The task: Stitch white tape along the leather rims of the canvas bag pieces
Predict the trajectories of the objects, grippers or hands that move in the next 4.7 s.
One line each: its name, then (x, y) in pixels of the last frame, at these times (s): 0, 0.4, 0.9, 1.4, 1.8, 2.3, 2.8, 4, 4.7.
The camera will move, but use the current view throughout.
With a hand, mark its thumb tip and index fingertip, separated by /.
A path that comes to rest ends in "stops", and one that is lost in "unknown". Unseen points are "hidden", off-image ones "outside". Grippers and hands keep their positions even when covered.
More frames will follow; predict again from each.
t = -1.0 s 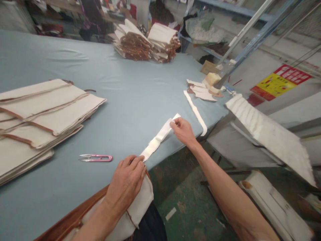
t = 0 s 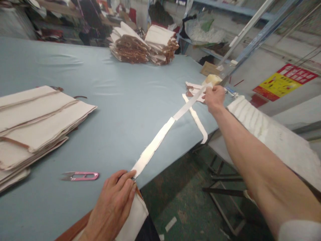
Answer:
white tape strip: (191, 103) (218, 92) (218, 90) (186, 103) (91, 145) hidden outside outside hidden
canvas bag piece with leather rim: (128, 221) outside (127, 222) (123, 237) outside hidden hidden outside hidden
left hand: (133, 186)/(137, 188) (132, 188)/(135, 190) (132, 187)/(136, 190) (128, 191)/(132, 195) outside unknown
right hand: (209, 87)/(203, 90) (233, 58)/(233, 59) (230, 64)/(230, 66) unknown

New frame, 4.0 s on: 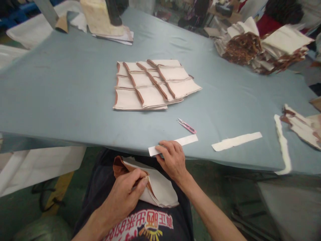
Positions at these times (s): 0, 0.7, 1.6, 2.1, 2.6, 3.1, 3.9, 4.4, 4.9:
white tape strip: (173, 144) (170, 171) (154, 176) (151, 173) (142, 175) (151, 176) (206, 181) (181, 177) (182, 193)
canvas bag piece with leather rim: (150, 184) (151, 188) (148, 195) (144, 187) (138, 187) (147, 194) (158, 190) (156, 193) (150, 194)
left hand: (147, 177)/(147, 185) (142, 179)/(143, 188) (158, 173)/(158, 181) (151, 169)/(150, 179) (145, 170)/(143, 180) (148, 173)/(146, 185) (159, 168)/(156, 182) (156, 170)/(156, 186) (152, 172)/(152, 187)
right hand: (159, 151)/(155, 149) (168, 160)/(169, 171) (166, 188)/(155, 179) (158, 173)/(151, 180) (146, 173)/(140, 165) (153, 174)/(158, 178) (219, 160)/(227, 167) (184, 163)/(183, 164) (193, 179)/(191, 180)

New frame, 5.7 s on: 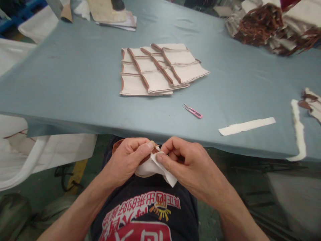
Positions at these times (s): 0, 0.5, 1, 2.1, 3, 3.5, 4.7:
white tape strip: (165, 169) (164, 168) (164, 166) (165, 166) (168, 167) (168, 169) (157, 171)
canvas bag piece with leather rim: (148, 167) (148, 167) (150, 166) (154, 165) (156, 164) (153, 166) (150, 168)
left hand: (156, 144)/(149, 161) (155, 144)/(145, 161) (152, 145)/(143, 161) (151, 155)/(152, 158) (153, 156)/(159, 160) (156, 159)/(160, 159) (156, 143)/(159, 149)
right hand: (157, 155)/(163, 164) (155, 154)/(162, 160) (154, 155)/(161, 156) (150, 160)/(159, 156) (154, 154)/(160, 157) (156, 154)/(163, 156) (196, 167)/(196, 151)

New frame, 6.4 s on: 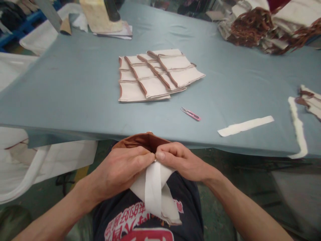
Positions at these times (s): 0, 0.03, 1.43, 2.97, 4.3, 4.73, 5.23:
white tape strip: (153, 187) (153, 188) (157, 225) (156, 202) (126, 153) (140, 154) (165, 168)
canvas bag piece with leather rim: (152, 179) (152, 180) (159, 185) (154, 182) (155, 190) (158, 183) (170, 180)
left hand: (146, 163)/(158, 164) (146, 163)/(158, 165) (158, 197)/(134, 202) (147, 171)/(142, 190) unknown
right hand: (155, 156)/(169, 167) (155, 160)/(169, 168) (156, 196)/(159, 205) (161, 177)/(166, 182) (147, 167)/(155, 166) (174, 161)/(169, 163) (199, 164)/(194, 161)

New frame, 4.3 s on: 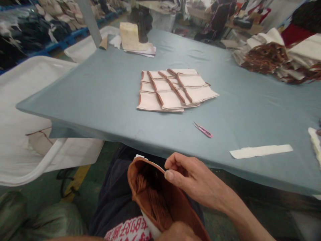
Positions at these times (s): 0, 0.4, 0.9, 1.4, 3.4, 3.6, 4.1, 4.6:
white tape strip: (140, 157) (153, 160) (177, 179) (163, 191) hidden hidden hidden hidden
canvas bag piece with leather rim: (160, 201) (164, 194) (177, 193) (159, 190) (20, 135) (20, 135) hidden hidden
right hand: (159, 175)/(166, 175) (186, 173)/(181, 174) (212, 180)/(208, 176) (169, 138)/(165, 146) (168, 138)/(168, 153) (168, 134)/(169, 147) (171, 133)/(169, 144) (175, 133)/(170, 145)

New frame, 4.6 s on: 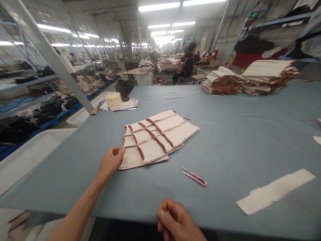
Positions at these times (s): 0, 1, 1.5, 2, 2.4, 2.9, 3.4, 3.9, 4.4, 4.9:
canvas bag piece with leather rim: (133, 158) (134, 173) (104, 204) (104, 223) outside outside outside outside outside outside
stack of canvas bag pieces: (164, 134) (159, 141) (157, 133) (155, 142) stops
right hand: (156, 209)/(158, 222) (152, 171)/(155, 165) (151, 145)/(153, 151) outside unknown

